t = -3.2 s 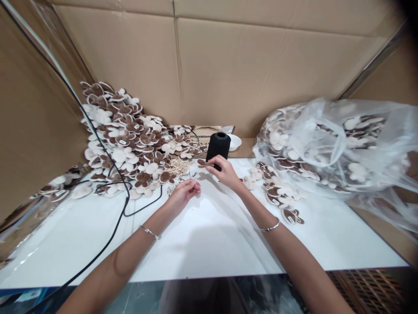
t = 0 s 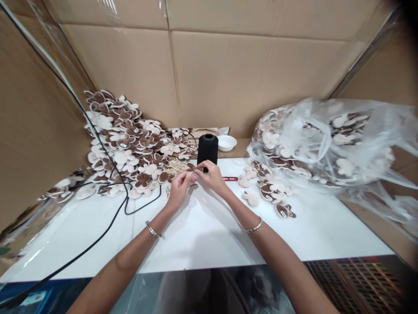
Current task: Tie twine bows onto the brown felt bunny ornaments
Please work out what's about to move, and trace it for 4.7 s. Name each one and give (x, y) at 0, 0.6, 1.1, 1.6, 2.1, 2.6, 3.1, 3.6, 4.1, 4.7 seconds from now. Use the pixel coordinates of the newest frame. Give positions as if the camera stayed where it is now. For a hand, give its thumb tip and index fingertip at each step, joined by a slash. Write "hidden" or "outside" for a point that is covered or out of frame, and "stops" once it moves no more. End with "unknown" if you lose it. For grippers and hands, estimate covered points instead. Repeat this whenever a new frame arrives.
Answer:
brown felt bunny ornament: (192, 167) (190, 172) (198, 173) (196, 174) (194, 171) (193, 171) (190, 175) (193, 186) (196, 181) (193, 177)
left hand: (193, 174)/(194, 182) (192, 164)/(190, 168) (198, 169)/(194, 177) (197, 182)/(198, 187) (195, 178)/(193, 180) (194, 178)/(197, 181) (195, 180)/(195, 179) (189, 183)/(192, 186) (189, 187)/(194, 190) (193, 180)/(190, 178)
right hand: (196, 170)/(197, 171) (195, 175)/(196, 173) (197, 176)/(196, 177) (198, 176)/(198, 177) (199, 174)/(200, 175) (198, 174)/(199, 175) (195, 178)/(196, 176) (196, 186)/(193, 188) (197, 183)/(196, 187) (198, 179)/(195, 181)

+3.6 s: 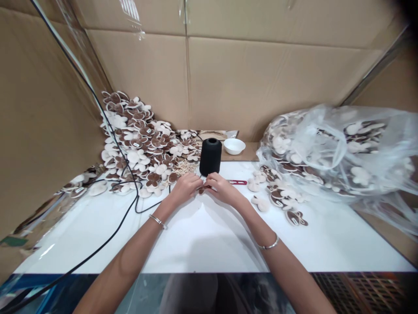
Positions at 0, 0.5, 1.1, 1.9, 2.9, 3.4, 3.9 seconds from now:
brown felt bunny ornament: (202, 188) (206, 183) (203, 179) (206, 175) (204, 181) (197, 180) (203, 168)
left hand: (199, 184)/(201, 188) (199, 188)/(204, 192) (204, 182)/(201, 180) (203, 183)/(203, 186) (205, 185)/(201, 185) (204, 184)/(205, 174) (201, 179)/(207, 175)
right hand: (206, 188)/(204, 190) (207, 186)/(206, 189) (209, 181)/(206, 183) (210, 178)/(209, 178) (207, 182)/(205, 180) (204, 185)/(204, 182) (208, 172)/(208, 172)

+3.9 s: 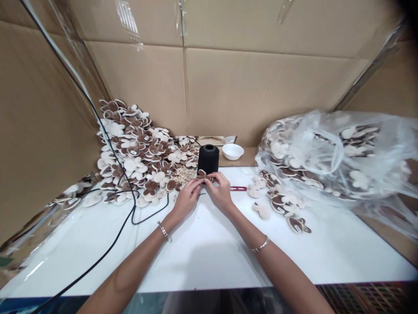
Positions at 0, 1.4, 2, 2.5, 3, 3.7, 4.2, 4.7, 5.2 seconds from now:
brown felt bunny ornament: (202, 175) (198, 191) (201, 187) (200, 189) (200, 191) (203, 197) (204, 199) (199, 193) (201, 198)
left hand: (201, 187)/(206, 182) (193, 182)/(197, 179) (201, 186)/(196, 183) (200, 185)/(200, 189) (200, 185)/(199, 189) (207, 194)/(206, 196) (208, 196)/(205, 198) (198, 183)/(199, 189) (205, 193)/(202, 195)
right hand: (207, 179)/(207, 179) (203, 193)/(201, 191) (199, 191)/(200, 187) (203, 187)/(202, 190) (205, 185)/(203, 190) (213, 175)/(204, 180) (211, 180)/(208, 186) (203, 188)/(207, 197) (204, 184)/(202, 191)

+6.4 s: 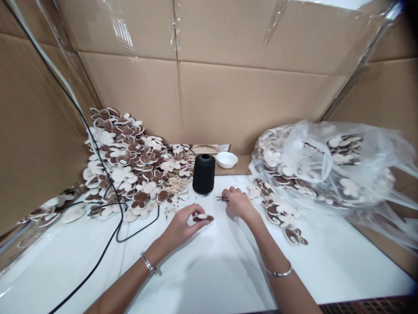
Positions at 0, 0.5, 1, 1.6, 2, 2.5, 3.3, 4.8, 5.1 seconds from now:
brown felt bunny ornament: (204, 218) (205, 218) (212, 218) (214, 219) (214, 221) (210, 223) (206, 210) (203, 205) (202, 207)
red thread snips: (223, 199) (224, 200) (215, 205) (213, 210) (212, 213) (209, 214) (217, 201) (228, 204) (228, 204)
left hand: (207, 221)/(203, 217) (206, 221)/(203, 217) (207, 223)/(207, 218) (209, 226)/(204, 223) (208, 224)/(205, 224) (208, 223)/(200, 224) (203, 215)/(200, 209) (205, 212)/(202, 209) (200, 202)/(199, 209)
right hand: (233, 205)/(224, 198) (229, 204)/(225, 201) (216, 200)/(220, 214) (212, 207)/(216, 218) (211, 211)/(213, 221) (210, 212)/(214, 221) (216, 202)/(218, 204) (209, 203)/(206, 204) (205, 210)/(205, 208)

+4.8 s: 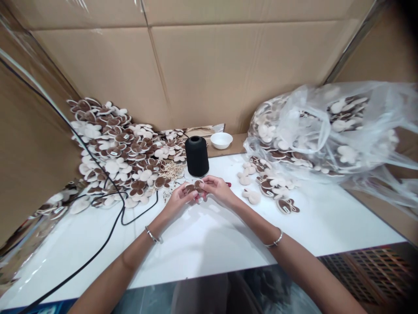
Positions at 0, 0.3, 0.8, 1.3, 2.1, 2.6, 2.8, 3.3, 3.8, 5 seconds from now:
brown felt bunny ornament: (196, 187) (195, 189) (190, 192) (191, 193) (189, 195) (182, 184) hidden hidden hidden hidden
left hand: (198, 192)/(196, 190) (192, 184)/(193, 191) (189, 183)/(190, 191) (194, 190)/(189, 196) (193, 187)/(188, 198) (184, 182)/(179, 186) (153, 164)/(157, 167) (185, 182)/(186, 182) (188, 185)/(188, 173) (193, 181)/(194, 185)
right hand: (201, 185)/(200, 185) (198, 190)/(199, 189) (195, 192)/(196, 199) (194, 192)/(197, 201) (193, 197)/(201, 204) (195, 193)/(198, 199) (196, 195)/(196, 199) (220, 179)/(223, 183) (244, 170)/(244, 165) (199, 191)/(193, 180)

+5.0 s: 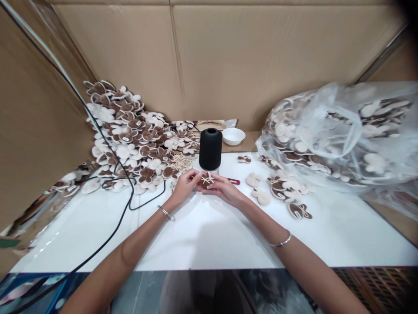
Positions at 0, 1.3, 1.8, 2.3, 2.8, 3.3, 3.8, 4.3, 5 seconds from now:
brown felt bunny ornament: (206, 181) (203, 174) (204, 173) (203, 171) stops
right hand: (208, 185)/(202, 173) (208, 180)/(204, 177) (208, 181)/(205, 177) (208, 178)/(206, 179) (210, 177)/(206, 183) stops

